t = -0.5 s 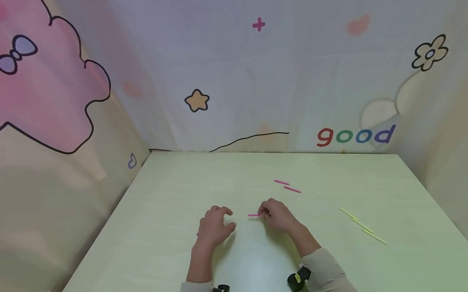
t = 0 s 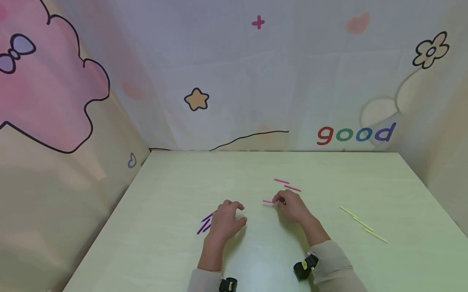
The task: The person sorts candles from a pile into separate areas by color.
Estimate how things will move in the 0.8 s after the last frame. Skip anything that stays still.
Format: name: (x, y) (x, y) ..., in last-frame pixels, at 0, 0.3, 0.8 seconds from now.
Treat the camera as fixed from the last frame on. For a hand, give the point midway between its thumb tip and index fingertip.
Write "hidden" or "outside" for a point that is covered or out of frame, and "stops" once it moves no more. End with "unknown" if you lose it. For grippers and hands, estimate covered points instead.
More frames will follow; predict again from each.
pink candle: (271, 202) (276, 194) (284, 189)
left hand: (246, 210) (251, 206) (258, 204)
right hand: (277, 199) (282, 192) (288, 187)

